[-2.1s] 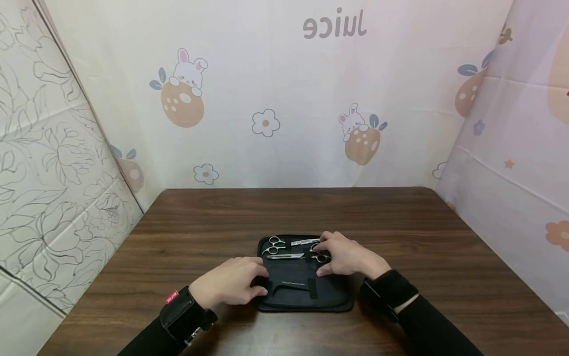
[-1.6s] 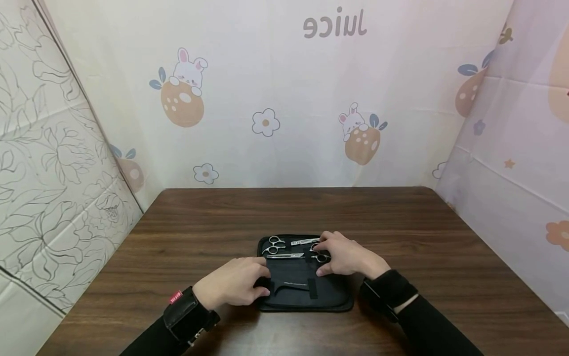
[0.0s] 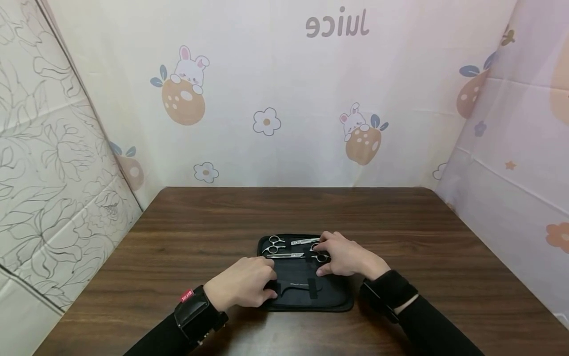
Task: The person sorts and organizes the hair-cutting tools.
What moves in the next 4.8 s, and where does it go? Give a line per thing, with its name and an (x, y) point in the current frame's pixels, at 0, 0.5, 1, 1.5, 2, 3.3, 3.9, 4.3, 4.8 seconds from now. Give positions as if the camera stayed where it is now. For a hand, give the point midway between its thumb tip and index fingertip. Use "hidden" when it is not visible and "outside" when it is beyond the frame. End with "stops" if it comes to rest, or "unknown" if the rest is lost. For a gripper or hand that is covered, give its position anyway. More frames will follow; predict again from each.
black hair comb: (280, 286) (282, 286) (284, 286) (286, 286) (287, 286) (293, 287) stops
left hand: (281, 295) (282, 295) (283, 296) (284, 296) (286, 296) (293, 296) (285, 295) stops

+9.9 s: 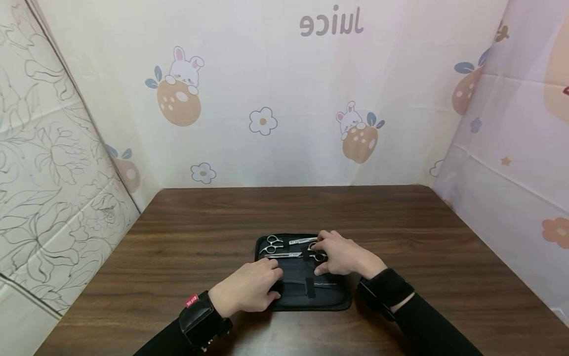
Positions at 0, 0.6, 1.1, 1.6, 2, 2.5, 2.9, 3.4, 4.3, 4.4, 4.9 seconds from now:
left hand: (286, 294) (282, 294) (279, 294) (281, 292) (281, 294) (283, 292) (283, 281) (276, 262) (273, 241) stops
right hand: (321, 263) (321, 263) (321, 263) (321, 263) (321, 263) (321, 263) (322, 261) (323, 254) (333, 237) stops

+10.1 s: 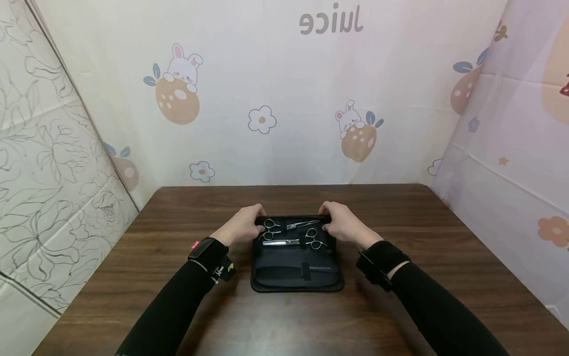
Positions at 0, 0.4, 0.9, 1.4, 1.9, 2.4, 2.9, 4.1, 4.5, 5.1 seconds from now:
black zippered scissors case: (297, 255) (296, 252) (295, 248) (295, 245) stops
left hand: (273, 224) (273, 221) (272, 220) (271, 219) (270, 219) (271, 218) (274, 222) (284, 234) stops
right hand: (330, 222) (331, 219) (330, 218) (331, 217) (333, 217) (334, 218) (331, 222) (324, 232) stops

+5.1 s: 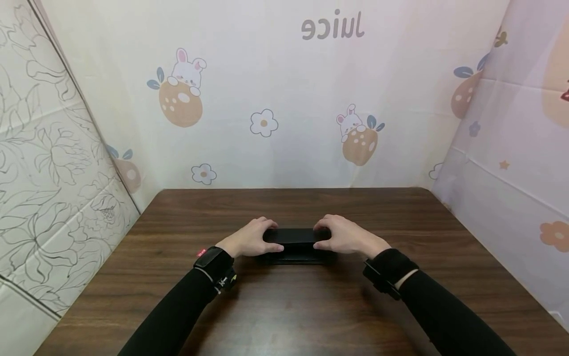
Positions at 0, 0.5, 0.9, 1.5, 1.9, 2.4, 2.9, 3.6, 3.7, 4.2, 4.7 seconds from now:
left hand: (288, 238) (288, 239) (287, 241) (287, 242) (288, 244) (292, 244) (306, 244) stops

